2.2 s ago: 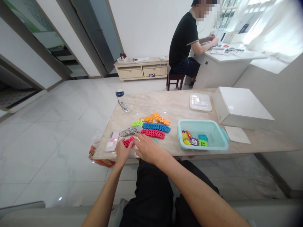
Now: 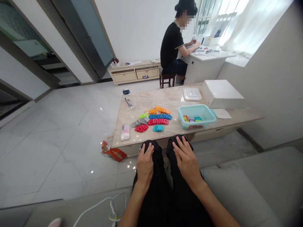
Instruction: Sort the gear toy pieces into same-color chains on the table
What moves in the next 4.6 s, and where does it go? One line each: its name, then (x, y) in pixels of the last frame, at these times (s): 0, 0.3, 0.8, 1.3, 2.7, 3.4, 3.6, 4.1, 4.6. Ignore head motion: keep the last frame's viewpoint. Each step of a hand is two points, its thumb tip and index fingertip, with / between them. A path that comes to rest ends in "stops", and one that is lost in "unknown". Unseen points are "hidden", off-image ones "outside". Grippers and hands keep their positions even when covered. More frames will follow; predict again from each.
left hand: (152, 153)/(155, 145) (151, 179)/(157, 170) (157, 179)/(162, 171) (158, 204)/(166, 197) (169, 143)/(171, 136) (171, 145)/(172, 138) (171, 147)/(172, 140) (165, 148)/(165, 141) (164, 148)/(163, 142)
right hand: (177, 152)/(171, 142) (178, 156)/(172, 151) (198, 196)/(186, 189) (190, 193)/(184, 192) (203, 135)/(196, 132) (185, 119)/(185, 120) (185, 121)/(187, 121) (187, 124)/(186, 122) (183, 123)/(185, 120)

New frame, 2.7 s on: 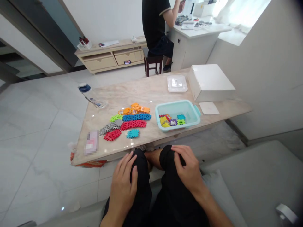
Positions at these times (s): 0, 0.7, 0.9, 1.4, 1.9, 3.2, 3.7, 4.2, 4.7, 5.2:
stack of yellow gear pieces: (164, 122) (164, 122) (164, 122) (165, 126) hidden (165, 117) (174, 114) (174, 114) (131, 130) (98, 123)
left hand: (135, 168)/(138, 156) (140, 166)/(142, 156) (139, 171)/(140, 160) (130, 173)/(132, 162) (129, 174)/(130, 163) (141, 175)/(142, 163) (143, 174)/(143, 163) (144, 172)/(146, 163) (129, 178)/(133, 171) (102, 118)/(117, 118)
right hand: (179, 153)/(171, 149) (165, 121)/(166, 120) (165, 124)/(167, 122) (167, 127)/(167, 125) (163, 126)/(166, 122) (166, 117)/(170, 113) (179, 107)/(179, 107) (177, 104)/(176, 107) (133, 117)/(138, 119) (113, 126)/(107, 120)

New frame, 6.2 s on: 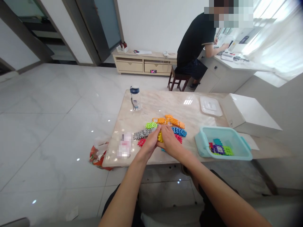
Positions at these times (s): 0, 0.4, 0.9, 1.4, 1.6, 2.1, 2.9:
stack of yellow gear pieces: (160, 137) (159, 140) (163, 136) (155, 142) (156, 137) (159, 134) (167, 131)
left hand: (162, 125)/(167, 129) (162, 127)/(165, 134) (165, 134)/(169, 137) (159, 139)/(159, 143) (161, 134)/(158, 141) (163, 131)/(163, 137) (155, 122)/(157, 128)
right hand: (156, 140)/(156, 133) (155, 146)/(156, 138) (158, 143)/(160, 133) (150, 151)/(149, 134) (153, 144)/(150, 132) (155, 141)/(156, 128) (162, 137)/(164, 129)

